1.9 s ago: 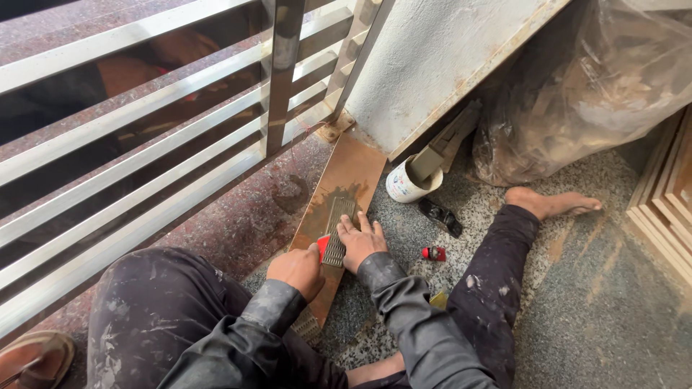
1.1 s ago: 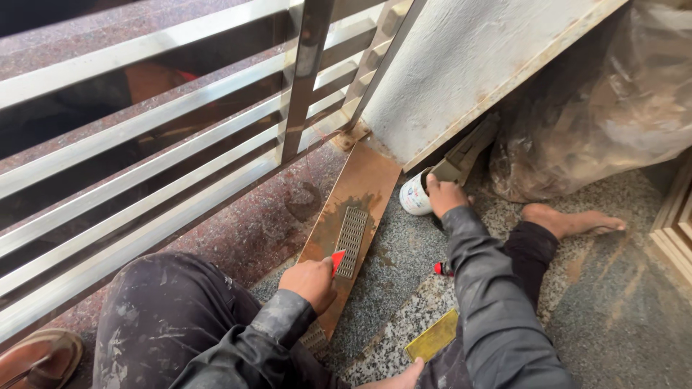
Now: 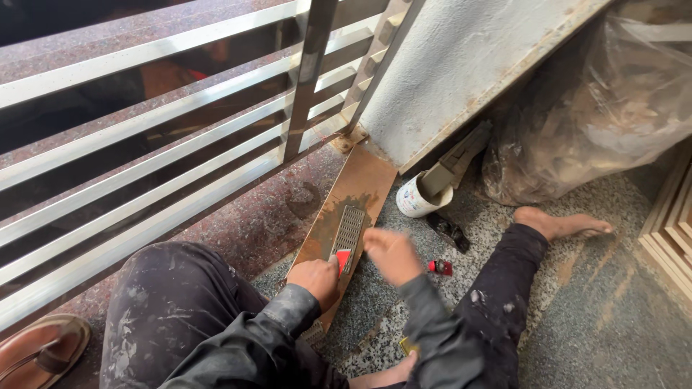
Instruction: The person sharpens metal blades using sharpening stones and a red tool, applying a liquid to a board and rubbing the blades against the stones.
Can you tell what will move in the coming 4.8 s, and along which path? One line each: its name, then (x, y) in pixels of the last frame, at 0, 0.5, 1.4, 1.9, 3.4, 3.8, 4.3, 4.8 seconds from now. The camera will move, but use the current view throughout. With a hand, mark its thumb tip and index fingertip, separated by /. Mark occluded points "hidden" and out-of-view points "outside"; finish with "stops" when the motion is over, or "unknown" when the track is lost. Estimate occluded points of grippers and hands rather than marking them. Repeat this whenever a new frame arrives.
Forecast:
red-handled blade tool: (342, 259) (338, 263) (350, 243) (344, 248) (331, 275) (350, 238) (350, 251) (345, 247)
left hand: (332, 275)/(327, 271) (335, 290)/(329, 271) (351, 275)/(348, 267) (342, 279)/(344, 265) (340, 269)/(335, 264) (343, 261)/(338, 252) (348, 280)/(348, 270) (345, 278)/(347, 259)
right hand: (369, 243)/(366, 234) (344, 270)/(338, 271) (353, 248)/(350, 249) (343, 249)/(339, 252) (615, 202)/(610, 227) (614, 222)/(614, 234) (613, 219)/(604, 227) (608, 193)/(616, 223)

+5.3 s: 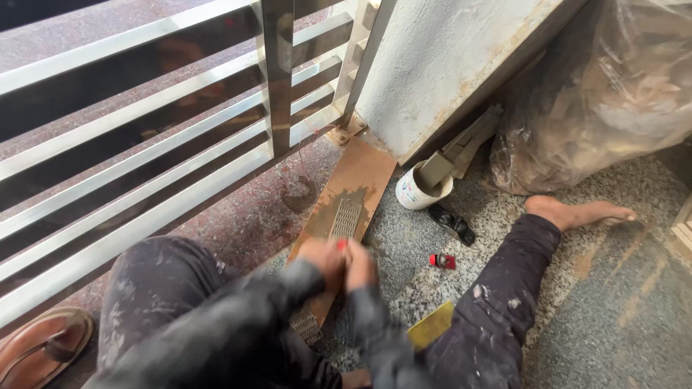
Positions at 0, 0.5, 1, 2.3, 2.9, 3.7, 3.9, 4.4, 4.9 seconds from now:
red-handled blade tool: (341, 247) (347, 255) (343, 274) (343, 275) (340, 239) (334, 269) (349, 212) (350, 213) (346, 217)
left hand: (340, 281)/(338, 271) (347, 297)/(344, 254) (334, 312)/(342, 258) (304, 206)/(301, 196) (306, 205)/(301, 198) (305, 202)/(295, 171) (302, 205)/(293, 175) (324, 249)/(304, 196) (322, 248)/(310, 206)
right hand: (591, 179)/(615, 198) (358, 249)/(355, 246) (347, 269)/(343, 255) (337, 272)/(343, 261) (333, 235)/(338, 231) (330, 257)/(334, 251) (343, 213)/(347, 218) (344, 211)/(349, 215) (341, 215)/(348, 227)

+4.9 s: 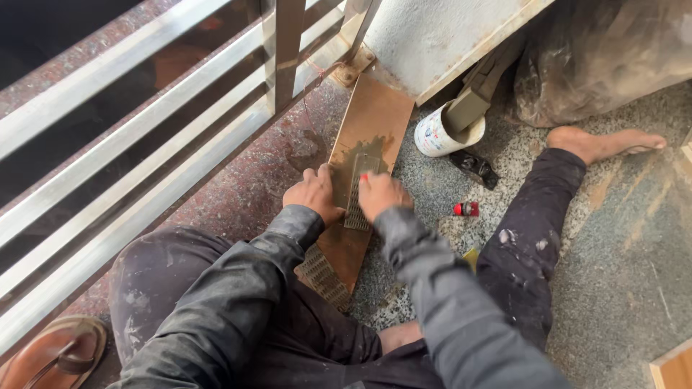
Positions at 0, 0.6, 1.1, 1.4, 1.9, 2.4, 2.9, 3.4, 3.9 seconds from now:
red-handled blade tool: (364, 178) (356, 228) (358, 231) (366, 181) (361, 193) (360, 215) (365, 242) (360, 251) (363, 252)
left hand: (343, 215)/(323, 169) (345, 211)/(320, 173) (344, 208)/(322, 171) (343, 210)/(322, 172) (342, 208)/(321, 171) (344, 209)/(321, 171) (343, 208)/(322, 173) (346, 211)/(324, 176) (320, 166)/(320, 162)
right hand: (360, 177)/(367, 188) (355, 227)/(358, 224) (354, 228)/(358, 228) (361, 177)/(367, 189) (359, 187)/(363, 201) (357, 208)/(360, 221) (364, 223)/(370, 218) stops

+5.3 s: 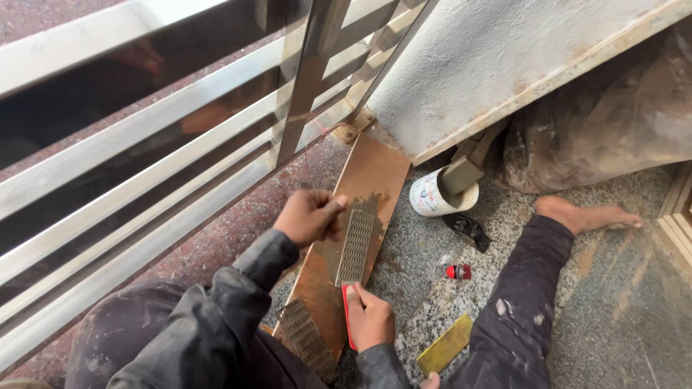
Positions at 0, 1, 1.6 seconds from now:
red-handled blade tool: (349, 311) (352, 297) (362, 241)
left hand: (340, 202)/(338, 216) (338, 230)/(339, 216) (335, 230)/(334, 218)
right hand: (364, 277)/(377, 272) (357, 268)/(355, 263) (363, 223)/(366, 221)

